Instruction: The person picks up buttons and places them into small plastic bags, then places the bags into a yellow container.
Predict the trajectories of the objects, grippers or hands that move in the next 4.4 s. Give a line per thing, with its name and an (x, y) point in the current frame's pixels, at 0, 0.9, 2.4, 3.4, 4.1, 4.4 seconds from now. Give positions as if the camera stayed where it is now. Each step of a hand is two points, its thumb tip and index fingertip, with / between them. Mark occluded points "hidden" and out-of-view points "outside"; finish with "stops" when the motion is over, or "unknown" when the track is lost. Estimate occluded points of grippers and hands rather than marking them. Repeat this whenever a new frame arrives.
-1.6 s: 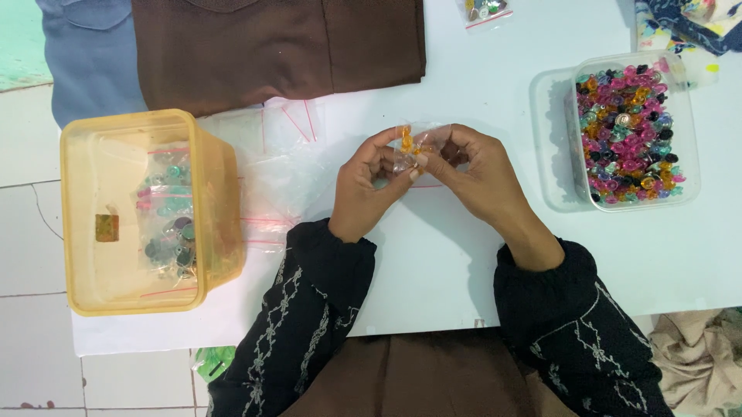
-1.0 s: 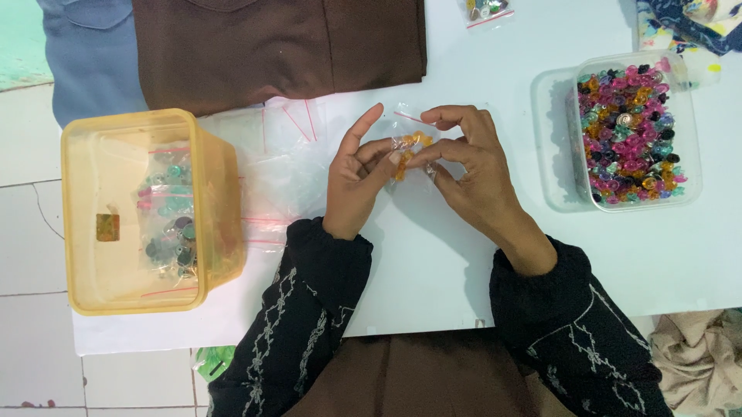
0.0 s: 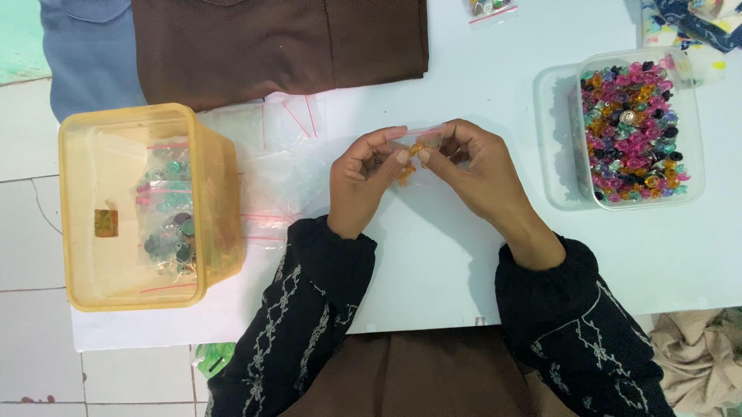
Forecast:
small zip bag of orange buttons: (414, 156) (411, 166) (366, 178) (186, 211) stops
left hand: (410, 156)/(404, 129) (393, 147)/(400, 146) (333, 210)/(307, 160) (164, 218)/(136, 193) (591, 206)/(620, 177) (581, 206)/(617, 182)
right hand: (415, 155)/(421, 148) (426, 143)/(422, 145) (350, 179)/(348, 172) (261, 244)/(212, 214) (656, 135)/(643, 109) (638, 120)/(642, 80)

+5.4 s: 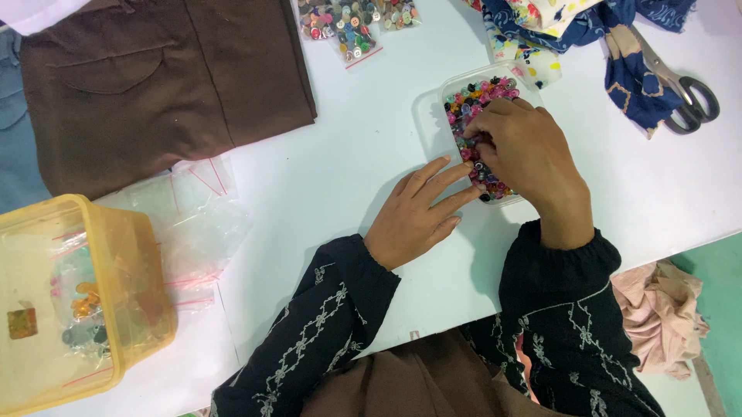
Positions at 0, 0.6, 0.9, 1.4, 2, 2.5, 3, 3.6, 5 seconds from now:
bunch of grey translucent buttons: hidden hidden hidden hidden hidden hidden hidden (483, 119) (340, 175)
left hand: (457, 214)/(480, 189) (456, 212)/(480, 189) (454, 211)/(479, 189) (453, 212)/(479, 189) (455, 212)/(481, 189) (471, 217)/(479, 183) (475, 124)/(488, 130) (483, 126)/(492, 118) (343, 180)/(347, 171)
right hand: (485, 148)/(475, 132) (506, 114)/(491, 100) (501, 117)/(491, 100) (498, 111)/(493, 105) (483, 139)/(480, 132) (502, 124)/(486, 114) (543, 128)/(526, 116) (506, 129)/(499, 123) (488, 137)/(477, 128)

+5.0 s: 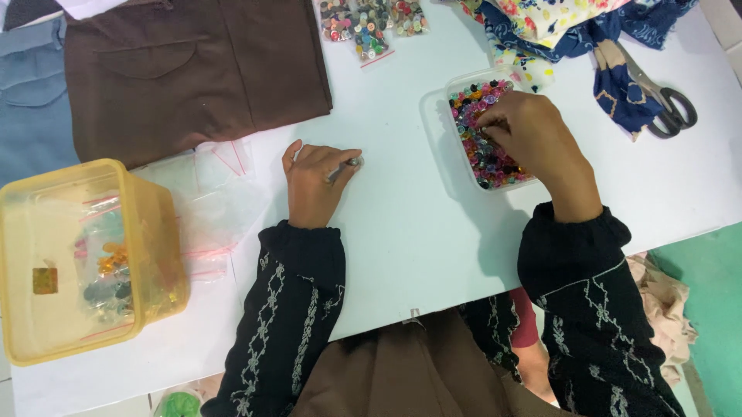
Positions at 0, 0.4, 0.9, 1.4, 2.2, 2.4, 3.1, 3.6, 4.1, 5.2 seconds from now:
left hand: (356, 163)/(361, 154) (358, 175)/(355, 154) (345, 165)/(352, 153) (349, 160)/(348, 164) (381, 168)/(372, 141) (442, 159)/(448, 148) (484, 140)/(486, 156) (493, 123)/(496, 125) (488, 134)/(492, 136) (480, 128)/(483, 127)
right hand: (488, 129)/(478, 121) (419, 135)/(408, 129) (369, 166)/(357, 157) (371, 175)/(359, 165) (435, 165)/(422, 148) (528, 150)/(512, 135) (516, 119)/(505, 107) (524, 141)/(512, 144) (513, 138)/(504, 132) (488, 105)/(479, 112)

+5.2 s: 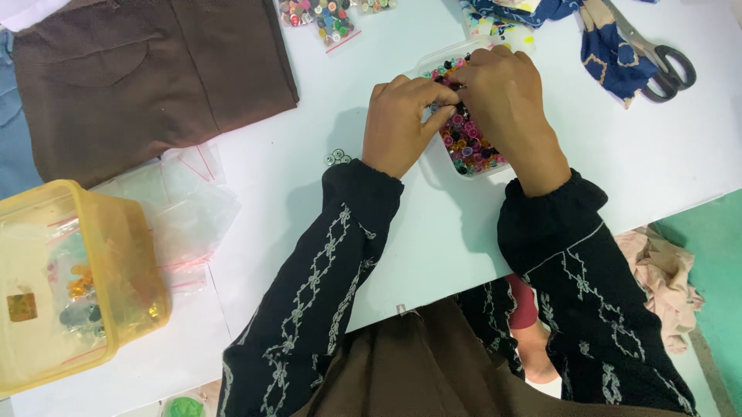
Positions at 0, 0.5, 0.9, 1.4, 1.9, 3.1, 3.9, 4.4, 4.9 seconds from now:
left hand: (451, 109)/(454, 107) (343, 138)/(344, 135) (311, 165)/(311, 163) (328, 177)/(312, 141) (329, 173)/(321, 148) (328, 173)/(321, 151) (312, 160)/(310, 147) (303, 159)/(304, 150) (302, 157)/(301, 151)
right hand: (463, 81)/(454, 90) (458, 87)/(452, 86) (346, 153)/(344, 153) (336, 151)/(328, 144) (336, 158)/(334, 148) (334, 146)/(333, 148) (331, 154)/(324, 150) (342, 137)/(332, 134) (326, 152)/(321, 147)

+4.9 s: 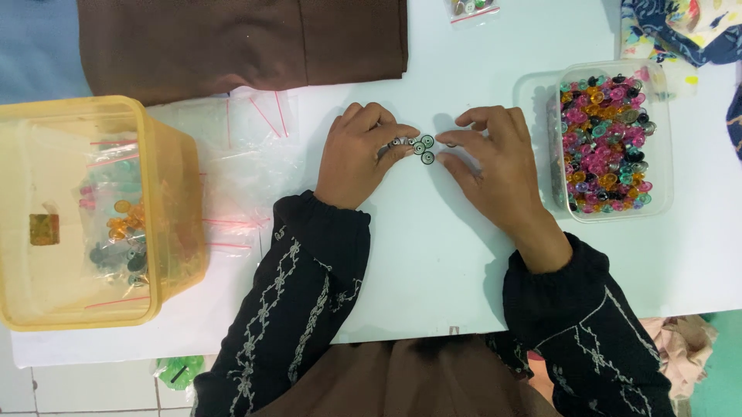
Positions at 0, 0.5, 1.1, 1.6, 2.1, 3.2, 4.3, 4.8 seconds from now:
left hand: (412, 143)/(415, 136) (411, 143)/(414, 134) (410, 142)/(413, 131) (409, 141)/(413, 129) (415, 151)/(419, 131) (425, 164)/(429, 137) (410, 180)/(415, 152) (407, 181)/(415, 153)
right hand: (444, 146)/(443, 140) (445, 147)/(441, 141) (432, 160)/(425, 146) (442, 159)/(436, 137) (450, 150)/(443, 134) (450, 158)/(443, 140) (457, 171)/(450, 156) (454, 171)/(446, 156)

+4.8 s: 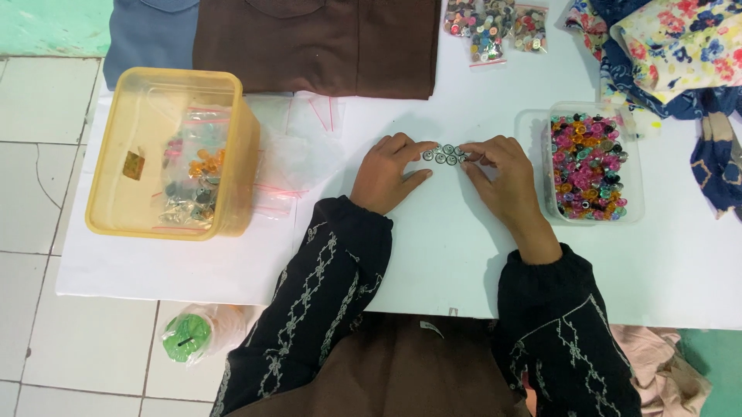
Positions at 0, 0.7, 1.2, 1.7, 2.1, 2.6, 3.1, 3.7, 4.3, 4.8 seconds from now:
empty clear zip bag: hidden hidden (285, 186) (290, 180) (324, 172) (408, 160) stops
left hand: (426, 169)/(435, 144) (417, 201)/(421, 163) (301, 207)/(265, 166) (296, 203)/(252, 158) (307, 198)/(262, 157) (410, 154)/(411, 146) (406, 144)/(412, 142) (408, 154)/(400, 151) (415, 164)/(401, 159) (410, 167)/(412, 135)
right hand: (465, 162)/(460, 148) (452, 166)/(447, 152) (296, 191)/(274, 167) (290, 172)/(288, 172) (342, 160)/(338, 162) (428, 154)/(413, 159) (427, 148)/(423, 148) (412, 154)/(408, 144) (407, 169)/(404, 160) (411, 166)/(407, 149)

